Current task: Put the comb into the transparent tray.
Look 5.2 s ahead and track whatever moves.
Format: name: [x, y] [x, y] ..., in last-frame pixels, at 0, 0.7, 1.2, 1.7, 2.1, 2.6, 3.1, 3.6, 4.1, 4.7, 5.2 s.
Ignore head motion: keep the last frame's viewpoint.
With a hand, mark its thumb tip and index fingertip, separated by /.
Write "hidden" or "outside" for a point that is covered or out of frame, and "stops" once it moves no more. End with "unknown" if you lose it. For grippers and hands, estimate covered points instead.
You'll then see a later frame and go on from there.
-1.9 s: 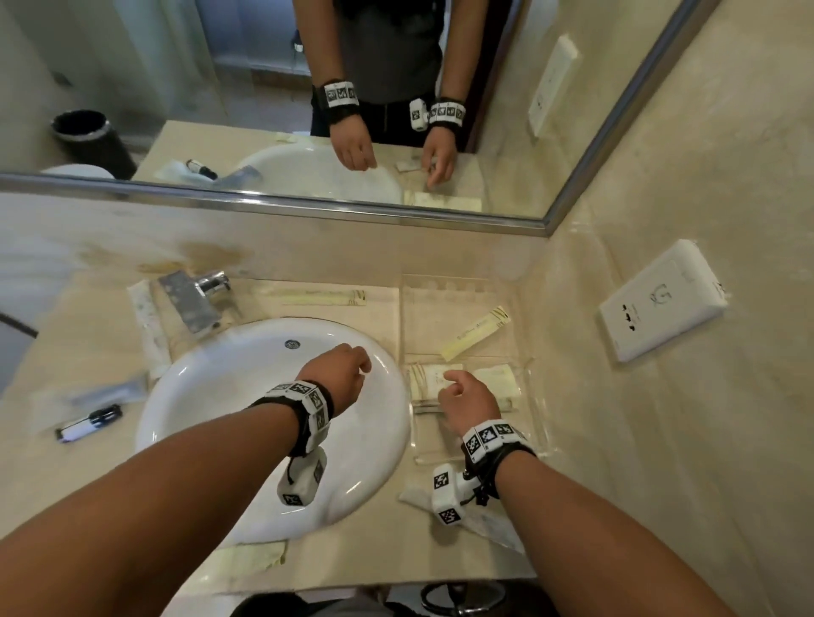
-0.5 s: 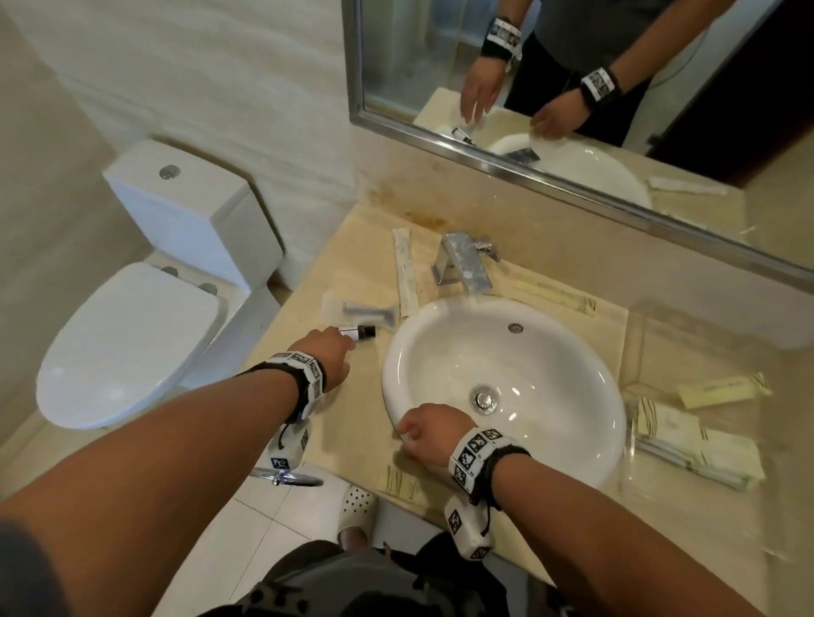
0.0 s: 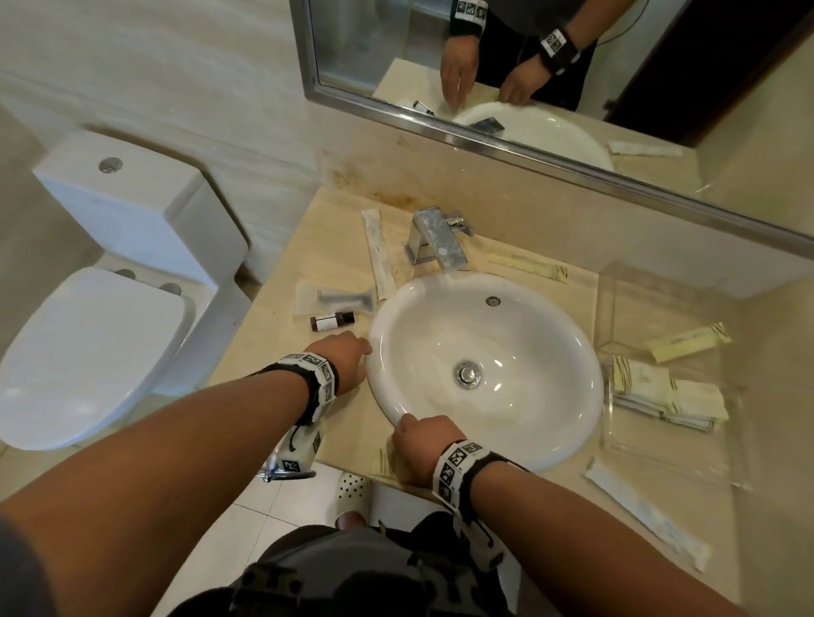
long yellow comb packet: [388, 463] [392, 408] [406, 360] [398, 338] [398, 336] [423, 338] [531, 371] [649, 417] [641, 422] [649, 426] [649, 426]
razor in clear wrapper: [337, 299] [337, 299] [337, 299] [363, 302] [364, 296] [383, 284] [520, 329] [648, 369] [643, 363] [660, 384] [675, 428]
left hand: [365, 363]/[369, 343] [352, 348]/[354, 331] [339, 310]/[343, 294] [344, 316]/[348, 292] [336, 299]/[344, 288] [364, 291]/[366, 283] [516, 341]/[504, 332] [641, 380]/[628, 371] [641, 373]/[628, 369] [654, 394]/[649, 389] [670, 419]/[670, 406]
right hand: [411, 467]/[413, 454] [391, 394]/[396, 387] [399, 328]/[406, 329] [397, 303]/[401, 301] [398, 303]/[405, 303] [424, 313]/[437, 315] [573, 353]/[568, 363] [701, 430]/[694, 437] [694, 438]/[684, 444] [684, 394]/[674, 396] [692, 428]/[686, 428]

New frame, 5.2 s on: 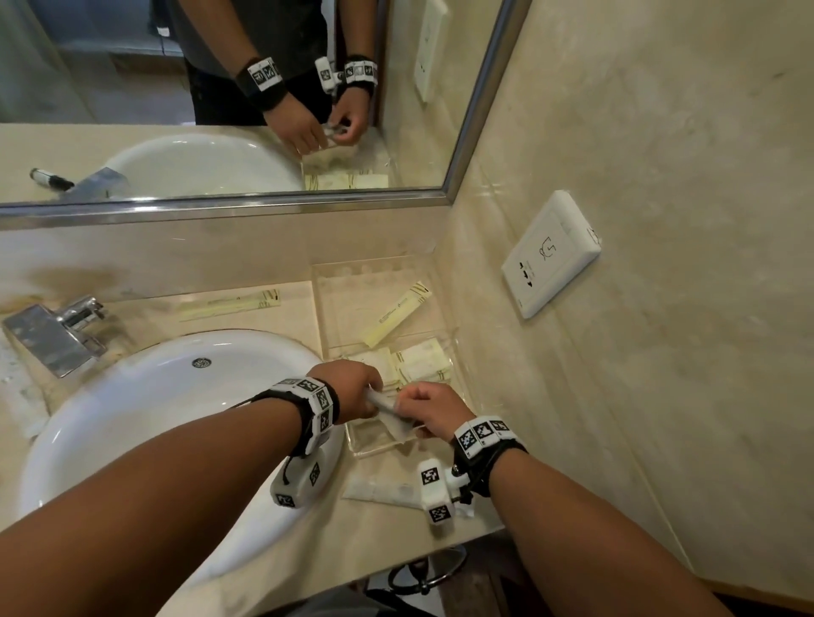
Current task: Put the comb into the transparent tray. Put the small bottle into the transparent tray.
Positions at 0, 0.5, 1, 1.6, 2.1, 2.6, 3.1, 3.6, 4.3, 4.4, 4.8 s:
razor in clear wrapper: [389, 410] [422, 390] [452, 366] [454, 367] [453, 363] [448, 358] stops
left hand: [377, 407]/[380, 390] [406, 385]/[413, 353] [419, 390]/[442, 360] [427, 385]/[435, 367] [426, 385]/[441, 353] [425, 379]/[434, 360] [383, 404]/[391, 371] [367, 410]/[376, 371] [347, 405]/[357, 360] [343, 404]/[353, 359] [357, 411]/[377, 376]
right hand: [394, 406]/[395, 405] [431, 408]/[442, 407] [462, 384]/[462, 389] [454, 393]/[455, 385] [444, 393]/[447, 372] [425, 400]/[443, 372] [425, 391]/[417, 371] [416, 403]/[406, 362] [401, 350]/[399, 332] [407, 351]/[401, 333] [412, 374]/[408, 353]

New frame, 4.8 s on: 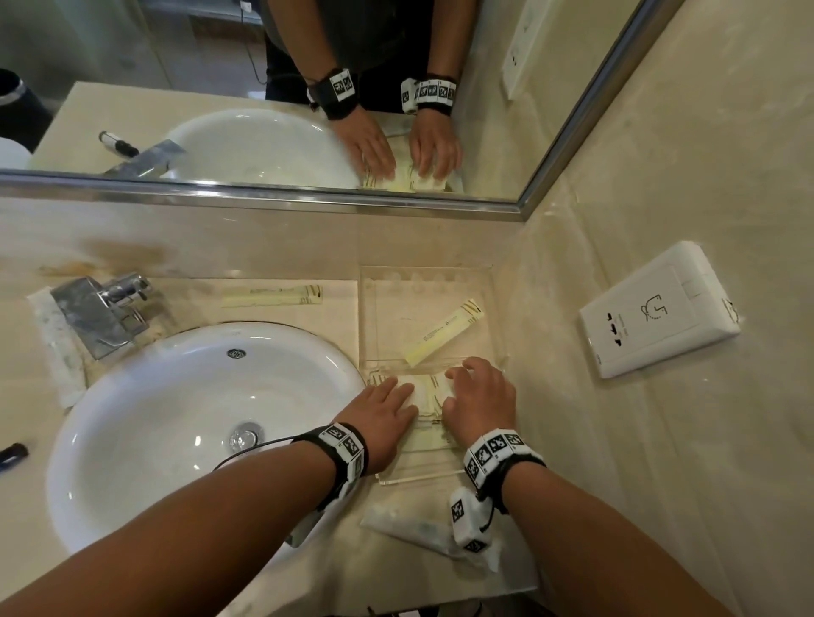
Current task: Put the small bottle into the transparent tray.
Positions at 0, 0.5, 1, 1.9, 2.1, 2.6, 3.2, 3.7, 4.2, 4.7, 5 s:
short yellow packet: [443, 332] [443, 332] [441, 333] [416, 347] [371, 329] [273, 283] [298, 316] [293, 321] [403, 375] [397, 455] [397, 455]
long slim yellow packet: [271, 296] [271, 296] [271, 296] [271, 296] [271, 296] [271, 296] [281, 296] [275, 294] [358, 309] [408, 377] [408, 398]
left hand: [388, 435]/[414, 400] [393, 441]/[412, 400] [394, 418]/[402, 374] [340, 379]/[340, 342] [322, 369]/[323, 333] [249, 318]/[256, 288] [255, 294]/[260, 283] [248, 302]/[257, 286] [318, 323]/[324, 314] [372, 382]/[375, 378] [374, 404]/[379, 401]
right hand: [451, 404]/[450, 378] [454, 428]/[452, 390] [451, 375]/[439, 332] [425, 348]/[416, 342] [383, 333]/[377, 329] [285, 293]/[288, 308] [301, 298]/[301, 307] [297, 304]/[291, 307] [402, 356]/[392, 340] [415, 449]/[402, 445] [413, 444]/[405, 444]

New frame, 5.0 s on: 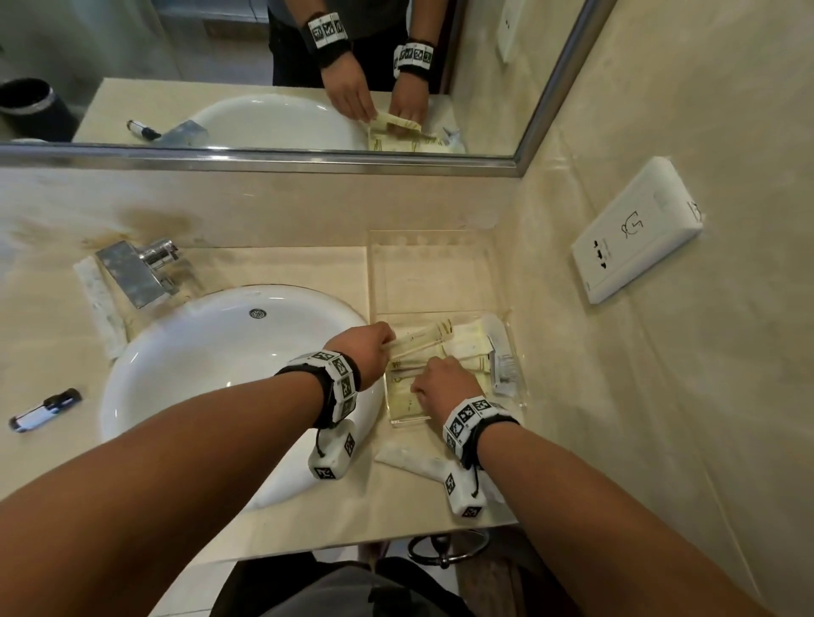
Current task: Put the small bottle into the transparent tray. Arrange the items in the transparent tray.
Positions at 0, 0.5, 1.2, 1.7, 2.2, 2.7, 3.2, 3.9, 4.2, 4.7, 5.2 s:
long slim yellow packet: [415, 340] [425, 356] [442, 380] [439, 382] [408, 391] hidden hidden hidden hidden hidden hidden
small bottle with black cap: [45, 411] [45, 411] [45, 411] [45, 411] [45, 411] [45, 411] [45, 411] [58, 402] [65, 396] [56, 392] [121, 368]
white toothbrush packet: [100, 307] [100, 307] [100, 307] [100, 307] [100, 307] [100, 307] [100, 307] [100, 307] [96, 300] [63, 316] [123, 307]
left hand: [383, 345]/[388, 344] [395, 353]/[402, 355] [417, 391]/[423, 385] [402, 403]/[415, 392] [377, 362]/[384, 344] [191, 380]/[194, 361] [16, 432]/[19, 406] [30, 414]/[51, 389] [39, 404]/[58, 389] [49, 400]/[58, 381] [115, 382]/[125, 374]
right hand: [422, 389]/[415, 390] [435, 383]/[427, 388] [460, 399]/[450, 386] [458, 394]/[450, 385] [427, 361]/[420, 345] [253, 365]/[244, 353] [130, 402]/[124, 387] [103, 357]/[99, 334] [94, 340]/[100, 303] [84, 340]/[94, 340] [124, 353]/[146, 367]

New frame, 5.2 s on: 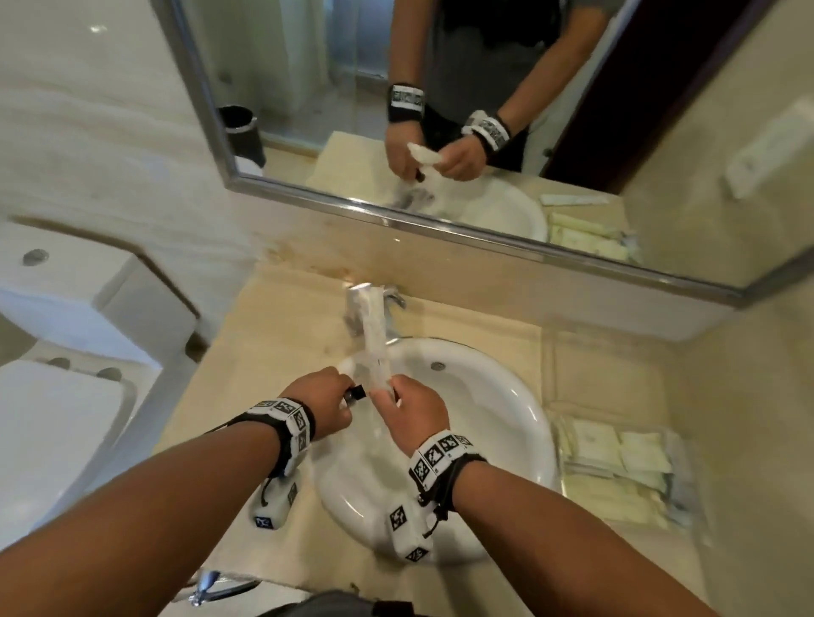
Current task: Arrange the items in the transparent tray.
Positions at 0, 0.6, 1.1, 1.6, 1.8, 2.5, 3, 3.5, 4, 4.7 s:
small bottle with black cap: [352, 396] [583, 454] [635, 483] [647, 492] [648, 490] [634, 487] stops
white toothbrush packet: [376, 346] [622, 466] [665, 521] [659, 518] [659, 514] [608, 512] [613, 515] [618, 514] [639, 519] [639, 519]
left hand: [349, 408]/[352, 401] [573, 459]/[571, 453] [624, 476]/[619, 469] [630, 487]/[628, 483] [630, 488]/[634, 485] [570, 456]/[576, 447] [587, 508]/[593, 496] [576, 504]/[586, 499] [593, 498]/[600, 483] [563, 471]/[563, 460]
right hand: [377, 390]/[395, 408] [608, 490]/[610, 491] [650, 532]/[646, 540] [638, 525]/[636, 534] [645, 525]/[644, 530] [671, 518]/[649, 500] [643, 515]/[644, 512] [648, 524]/[645, 513] [645, 556]/[644, 553] [623, 592]/[615, 573]

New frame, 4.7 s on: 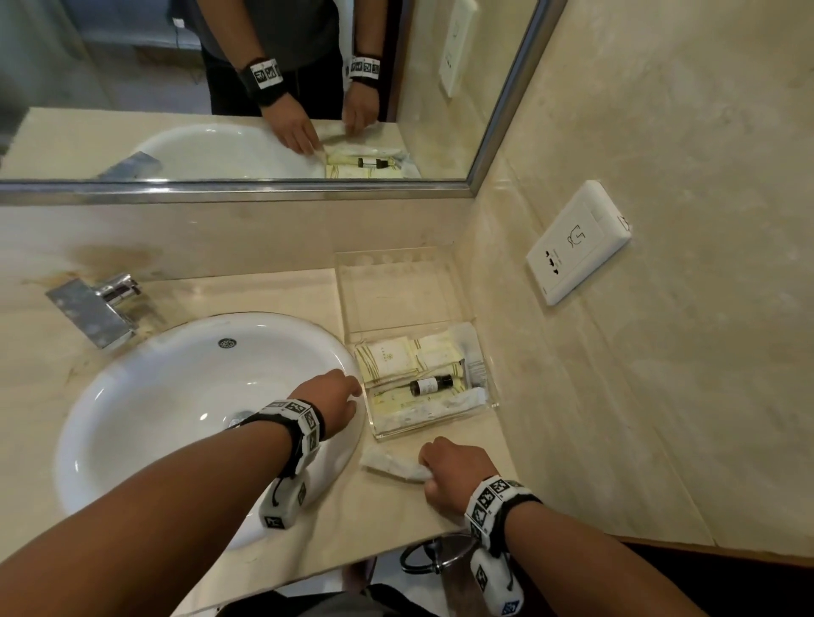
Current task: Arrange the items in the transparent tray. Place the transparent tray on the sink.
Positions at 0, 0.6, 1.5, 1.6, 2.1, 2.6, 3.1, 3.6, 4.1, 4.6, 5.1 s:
white toothbrush packet: [415, 471] [406, 403] [414, 398] [415, 399] [434, 395] stops
left hand: [355, 396]/[360, 386] [388, 399]/[379, 397] [379, 400]/[383, 394] [378, 399]/[382, 397] [414, 380]/[403, 352] [430, 389]/[415, 358] [430, 387]/[419, 357] [431, 387]/[421, 359] [431, 378]/[424, 352] [431, 383]/[422, 357] [431, 384]/[420, 357]
right hand: [429, 476]/[424, 463] [431, 402]/[423, 392] [443, 383]/[435, 382] [448, 385]/[436, 383] [446, 361]/[447, 342] [432, 365]/[434, 339] [430, 362]/[430, 345] [431, 366]/[425, 344] [435, 361]/[433, 342] stops

